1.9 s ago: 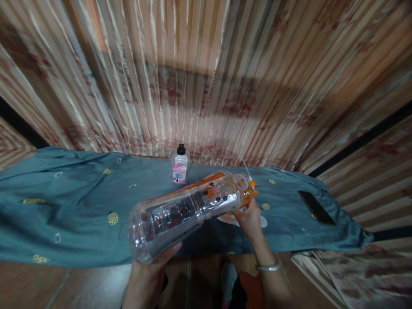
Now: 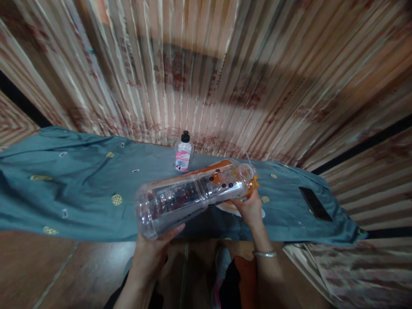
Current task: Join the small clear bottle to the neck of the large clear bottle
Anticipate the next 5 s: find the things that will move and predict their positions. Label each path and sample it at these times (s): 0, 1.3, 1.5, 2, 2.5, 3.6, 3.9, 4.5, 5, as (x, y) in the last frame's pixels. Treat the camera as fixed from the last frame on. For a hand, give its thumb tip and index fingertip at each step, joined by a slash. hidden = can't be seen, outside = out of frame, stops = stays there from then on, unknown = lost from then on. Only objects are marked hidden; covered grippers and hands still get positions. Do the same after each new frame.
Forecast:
left hand: (183, 220)/(162, 193) (184, 221)/(170, 198) stops

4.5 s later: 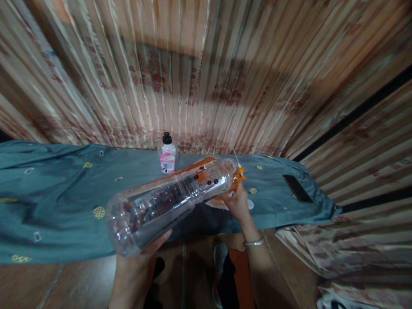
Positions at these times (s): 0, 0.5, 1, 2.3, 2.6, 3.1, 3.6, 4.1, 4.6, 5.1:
large clear plastic bottle with orange label: (171, 201) (172, 201) (171, 201) (170, 201) (171, 201) (174, 199) (178, 195) (183, 190) (185, 187) (181, 191)
left hand: (170, 223)/(139, 198) (170, 224)/(138, 197) (171, 223)/(142, 198) (168, 224)/(137, 199) (169, 224)/(137, 197) (171, 223)/(140, 196) (172, 221)/(144, 193) (175, 215)/(149, 187) (174, 210)/(159, 191) (173, 212)/(156, 191)

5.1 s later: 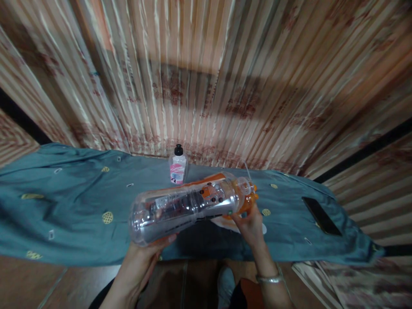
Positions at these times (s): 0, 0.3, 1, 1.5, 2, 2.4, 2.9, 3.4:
large clear plastic bottle with orange label: (188, 207) (187, 209) (188, 208) (188, 207) (190, 205) (192, 206) (197, 212) (205, 225)
left hand: (177, 230)/(163, 203) (178, 235)/(162, 204) (177, 237)/(163, 202) (180, 236)/(170, 204) (180, 235)/(170, 202) (149, 231)/(160, 204) (155, 226)/(166, 206) (180, 250)/(187, 221)

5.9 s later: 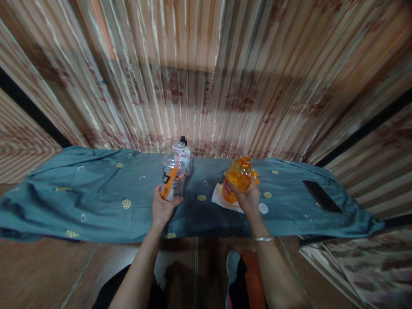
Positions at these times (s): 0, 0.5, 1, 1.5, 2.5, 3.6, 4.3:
large clear plastic bottle with orange label: (173, 176) (169, 180) (165, 185) stops
small translucent orange bottle: (239, 178) (238, 178) (238, 179) (236, 180) (234, 179) (230, 182) (230, 182)
orange pump head with tube: (256, 176) (256, 176) (256, 176) (256, 176) (256, 176) (256, 172) (262, 166)
right hand: (230, 182)/(244, 175) (230, 183)/(243, 176) (230, 184)/(243, 176) (230, 187)/(238, 175) (234, 190)/(237, 172) (252, 173)/(256, 168) (256, 163)/(256, 163)

